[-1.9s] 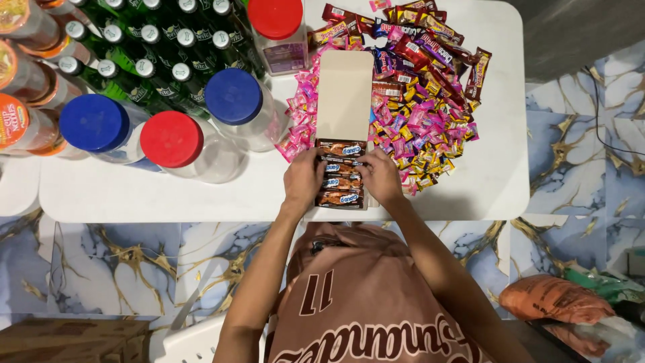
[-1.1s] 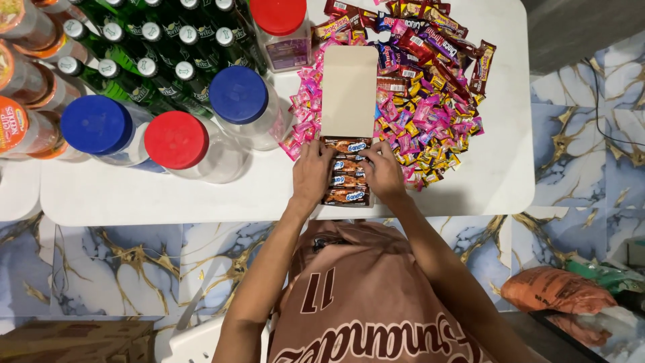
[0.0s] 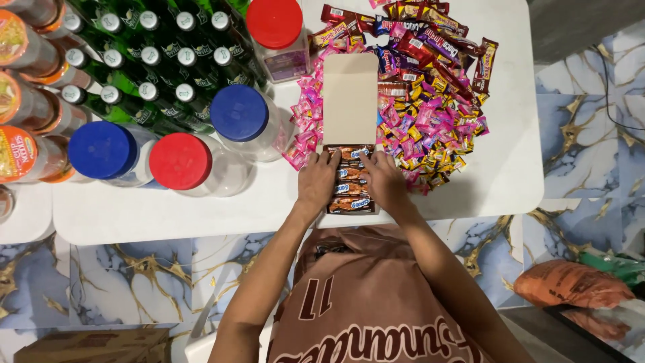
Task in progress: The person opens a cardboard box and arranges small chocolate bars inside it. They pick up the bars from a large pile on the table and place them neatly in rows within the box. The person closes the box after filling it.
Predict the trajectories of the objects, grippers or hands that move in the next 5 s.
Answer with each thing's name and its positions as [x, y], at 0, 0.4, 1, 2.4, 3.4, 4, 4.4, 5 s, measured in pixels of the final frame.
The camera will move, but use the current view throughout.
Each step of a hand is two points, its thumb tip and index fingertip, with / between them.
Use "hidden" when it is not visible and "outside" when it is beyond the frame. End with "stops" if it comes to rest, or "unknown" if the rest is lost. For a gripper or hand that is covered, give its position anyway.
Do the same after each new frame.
pair of brown Cloud 9 bars: hidden hidden [403, 78] [433, 89] [374, 140] [351, 180] stops
left hand: [327, 174]/[337, 150] [335, 167]/[335, 152] [387, 110]/[394, 91] [414, 95]/[410, 82] [370, 139]/[358, 130] [340, 177]/[333, 173] [340, 188]/[331, 180] [340, 188]/[325, 175]
right hand: [363, 175]/[360, 153] [362, 173]/[361, 152] [409, 103]/[409, 95] [445, 89]/[442, 92] [384, 144]/[383, 133] [369, 180]/[366, 175] [367, 182]/[368, 178] [365, 184]/[371, 175]

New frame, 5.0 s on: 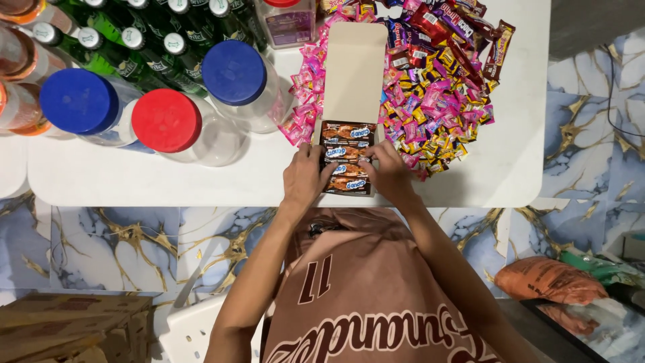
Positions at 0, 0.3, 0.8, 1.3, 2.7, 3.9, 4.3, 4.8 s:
pair of brown Cloud 9 bars: hidden hidden hidden hidden [423, 55] [364, 158] [356, 181] [345, 176]
left hand: [335, 165]/[320, 150] [319, 171]/[316, 149] [320, 161]/[316, 161] [308, 162]/[304, 151] [417, 69]/[422, 44] [353, 160]/[344, 145] [357, 179]/[351, 165] [327, 169]/[324, 160]
right hand: [361, 163]/[369, 154] [353, 176]/[363, 163] [375, 155]/[382, 152] [378, 154]/[381, 161] [429, 53]/[430, 47] [389, 154]/[393, 135] [369, 169]/[373, 144] [363, 187]/[361, 173]

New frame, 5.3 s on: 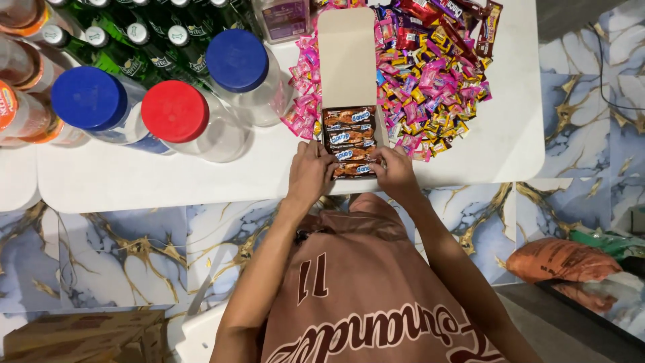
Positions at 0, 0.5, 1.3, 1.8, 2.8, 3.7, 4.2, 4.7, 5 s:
Cloud 9 cardboard box: [351, 135] [351, 135] [351, 135] [351, 135] [349, 143] [353, 144] [353, 145] [354, 145] [352, 152]
left hand: [334, 166]/[334, 160] [337, 167]/[335, 161] [344, 170]/[337, 152] [341, 172]/[335, 149] [330, 151]/[322, 137] [332, 149]/[323, 126] [331, 109]/[323, 91] [318, 115]/[326, 110] [320, 142]/[320, 134]
right hand: [373, 165]/[374, 157] [376, 161]/[375, 160] [370, 165]/[378, 141] [366, 161]/[365, 145] [374, 151]/[377, 134] [378, 148]/[386, 132] [380, 120]/[382, 99] [381, 126]/[382, 109] [382, 143]/[382, 124]

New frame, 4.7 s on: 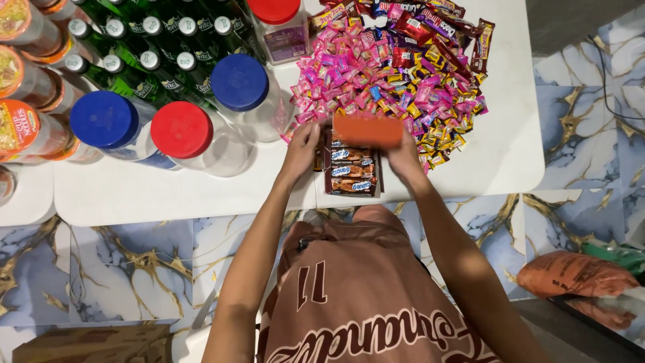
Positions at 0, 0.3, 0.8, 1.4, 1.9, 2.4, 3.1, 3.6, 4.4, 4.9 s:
Cloud 9 cardboard box: [354, 154] [352, 161] [354, 157] [357, 149] [360, 150] [358, 151] [353, 156] [352, 161] [384, 128] [523, 53]
left hand: [318, 126]/[326, 121] [320, 152]/[321, 144] [337, 201]/[329, 170] [339, 183]/[329, 168] [341, 182]/[331, 182] [337, 186]/[327, 183] [335, 184]/[320, 173] [335, 183]/[319, 164] [358, 167]/[345, 140] [468, 107]/[456, 80]
right hand: [381, 136]/[381, 120] [381, 152]/[381, 134] [369, 201]/[376, 164] [374, 187]/[377, 162] [378, 187]/[379, 165] [377, 181]/[379, 171] [372, 184]/[384, 178] [372, 183]/[379, 169] [396, 160]/[399, 137] [502, 108]/[511, 86]

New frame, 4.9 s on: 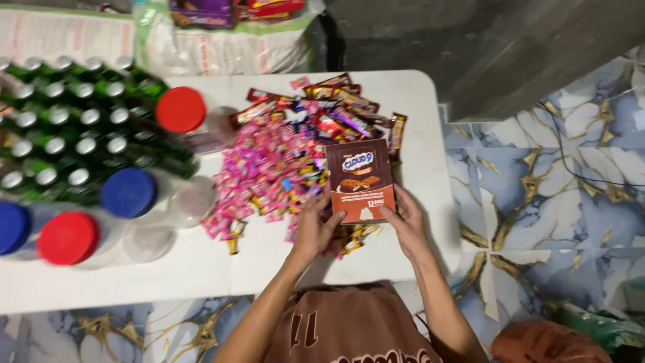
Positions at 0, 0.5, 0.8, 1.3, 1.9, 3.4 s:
Cloud 9 cardboard box: [361, 182] [442, 132] [434, 121] [423, 83] [423, 90] [378, 117]
left hand: [342, 214]/[332, 189] [410, 168]/[401, 147] [410, 160]/[399, 145] [403, 123]/[392, 110] [399, 123]/[385, 120] [226, 244]/[227, 256]
right hand: [381, 209]/[392, 185] [444, 173]/[448, 161] [441, 158]/[444, 148] [427, 125]/[431, 116] [430, 126]/[435, 117] [259, 225]/[258, 213]

